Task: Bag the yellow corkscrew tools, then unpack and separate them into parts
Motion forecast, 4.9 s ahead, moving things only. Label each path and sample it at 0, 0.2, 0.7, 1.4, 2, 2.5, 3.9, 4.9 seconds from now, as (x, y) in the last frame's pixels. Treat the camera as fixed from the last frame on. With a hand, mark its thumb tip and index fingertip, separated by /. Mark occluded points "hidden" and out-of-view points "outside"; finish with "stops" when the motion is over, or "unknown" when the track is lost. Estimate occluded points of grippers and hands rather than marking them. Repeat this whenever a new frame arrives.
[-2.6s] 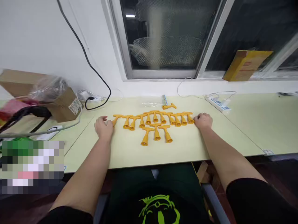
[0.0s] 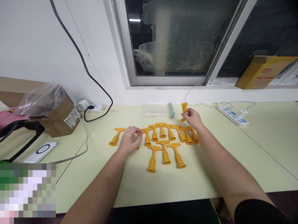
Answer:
yellow T-handle corkscrew: (185, 113) (192, 118) (195, 119) (164, 134) (177, 125) (190, 119) (207, 118) (202, 116)
clear plastic bag with colorful header: (159, 111) (159, 111) (159, 111) (159, 111) (159, 111) (159, 111) hidden (159, 94)
left hand: (140, 135)/(141, 135) (143, 136)/(144, 136) (141, 130)/(142, 124) (162, 148)/(162, 132) (150, 137)/(153, 136) (154, 139)/(154, 142) unknown
right hand: (181, 114)/(183, 114) (188, 116)/(191, 118) (193, 117)/(194, 117) (165, 141)/(167, 137) (178, 124)/(177, 121) (190, 118)/(190, 117) (210, 115)/(211, 120) (208, 115)/(206, 117)

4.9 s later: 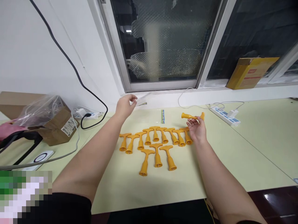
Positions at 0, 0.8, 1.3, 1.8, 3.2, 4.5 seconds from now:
yellow T-handle corkscrew: (192, 118) (194, 117) (194, 117) (192, 117) (191, 117) (182, 117)
clear plastic bag with colorful header: (148, 100) (148, 97) (152, 111) (152, 116) (146, 109) (134, 119)
clear plastic bag with colorful header: hidden (150, 100) (153, 112) (152, 116) stops
left hand: (135, 103)/(137, 100) (133, 97)/(132, 96) (138, 112)/(135, 112) (145, 118)/(139, 116) (133, 99)/(134, 100) (126, 133)/(128, 132)
right hand: (198, 117)/(196, 118) (199, 117)/(198, 118) (198, 117)/(197, 118) (197, 117)/(196, 118) (197, 116)/(196, 117) (182, 122)/(182, 118)

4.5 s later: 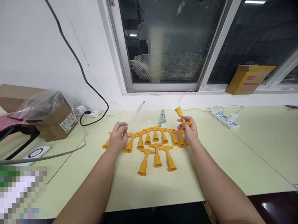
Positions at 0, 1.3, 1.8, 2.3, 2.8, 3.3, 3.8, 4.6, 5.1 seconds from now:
yellow T-handle corkscrew: (183, 118) (151, 133) (153, 130) (157, 122) (145, 129) (125, 125) (122, 125) (131, 129) (133, 131)
yellow T-handle corkscrew: hidden (194, 137) (194, 137) (194, 137) (194, 137) (194, 137) (193, 138) (186, 133) (168, 130)
clear plastic bag with colorful header: (136, 117) (149, 126) (155, 128) (160, 128) (150, 127) (133, 122) (130, 122) (139, 127) (140, 127)
left hand: (126, 131)/(128, 130) (147, 141)/(157, 133) (158, 150)/(170, 145) (159, 155)/(162, 147) (150, 137)/(150, 132) (131, 127)/(130, 124) (128, 128)/(126, 125) (134, 128)/(138, 124) (126, 128)/(133, 124)
right hand: (183, 122)/(183, 118) (156, 138)/(152, 137) (151, 140)/(150, 136) (159, 135)/(157, 128) (154, 143)/(149, 137) (162, 138)/(158, 136) (190, 126)/(192, 122) (182, 122)/(179, 122) (173, 127)/(174, 124)

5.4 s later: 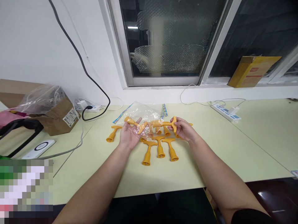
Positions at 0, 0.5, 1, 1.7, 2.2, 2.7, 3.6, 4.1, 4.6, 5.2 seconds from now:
yellow T-handle corkscrew: (135, 124) (135, 123) (142, 125) (139, 122) (151, 140) (167, 115) (159, 126) (158, 132) (150, 123) (153, 125)
yellow T-handle corkscrew: (167, 124) (161, 123) (154, 124) (145, 126) (155, 132) (171, 115) (161, 124) (161, 130) (155, 121) (159, 123)
yellow T-handle corkscrew: (113, 134) (113, 134) (113, 134) (113, 134) (113, 134) (113, 134) (151, 140) (150, 135) (154, 134) (168, 149)
clear plastic bag with colorful header: (139, 119) (139, 118) (145, 120) (146, 123) (154, 140) (172, 119) (162, 127) (160, 130) (155, 120) (156, 123)
left hand: (128, 120)/(133, 117) (129, 121)/(135, 117) (134, 122)/(143, 117) (141, 124)/(146, 120) (145, 125)/(157, 131) (115, 131)/(109, 129) (154, 137)/(157, 141) (153, 133)/(157, 135) (155, 138)/(158, 133) (156, 141)/(159, 134)
right hand: (175, 123)/(172, 120) (170, 121)/(166, 119) (163, 126)/(161, 127) (169, 122)/(168, 121) (165, 132)/(164, 130) (179, 116)/(180, 117) (167, 122)/(171, 120) (164, 128)/(167, 120) (162, 139)/(159, 130) (171, 135)/(167, 134)

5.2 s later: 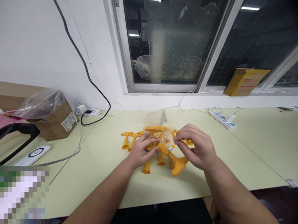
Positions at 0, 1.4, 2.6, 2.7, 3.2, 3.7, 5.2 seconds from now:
yellow T-handle corkscrew: (155, 132) (152, 136) (153, 138) (152, 138) (152, 138) (153, 139) (158, 139)
yellow T-handle corkscrew: (160, 131) (159, 136) (157, 136) (156, 136) (157, 136) (157, 138) (163, 141)
yellow T-handle corkscrew: (171, 158) (193, 122) (164, 131) (163, 130) (159, 127) (162, 132) (167, 139)
clear plastic bag with colorful header: (157, 130) (159, 133) (157, 142) (156, 140) (157, 137) (157, 138) (158, 132)
left hand: (157, 148)/(160, 141) (151, 144)/(146, 130) (149, 142)/(149, 138) (148, 141)/(147, 137) (149, 141)/(149, 134) (151, 142)/(152, 135) (155, 142)/(155, 135)
right hand: (173, 144)/(170, 144) (200, 129)/(201, 119) (169, 128)/(170, 135) (170, 124)/(169, 131) (164, 141)/(157, 120) (165, 137)/(161, 124) (163, 133)/(164, 134)

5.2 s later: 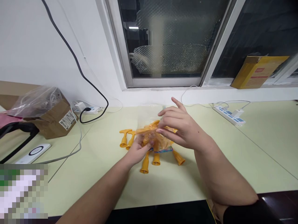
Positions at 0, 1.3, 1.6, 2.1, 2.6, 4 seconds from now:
yellow T-handle corkscrew: (156, 138) (148, 139) (142, 124) (137, 125) (130, 125) (142, 133)
yellow T-handle corkscrew: (162, 139) (155, 137) (150, 123) (143, 125) (135, 126) (149, 131)
yellow T-handle corkscrew: (165, 138) (156, 145) (151, 130) (145, 130) (130, 132) (145, 140)
yellow T-handle corkscrew: (190, 136) (190, 136) (190, 136) (190, 136) (190, 136) (187, 127)
clear plastic bag with colorful header: (155, 131) (154, 141) (150, 128) (144, 128) (136, 120) (152, 135)
left hand: (153, 141)/(153, 133) (148, 142)/(150, 136) (139, 134)/(143, 125) (139, 128)/(142, 125) (125, 124)/(132, 120) (135, 126)/(144, 130)
right hand: (159, 133)/(160, 133) (175, 140)/(181, 135) (174, 118)/(180, 121) (164, 128)/(167, 130) (176, 118)/(177, 119) (191, 130)/(188, 125)

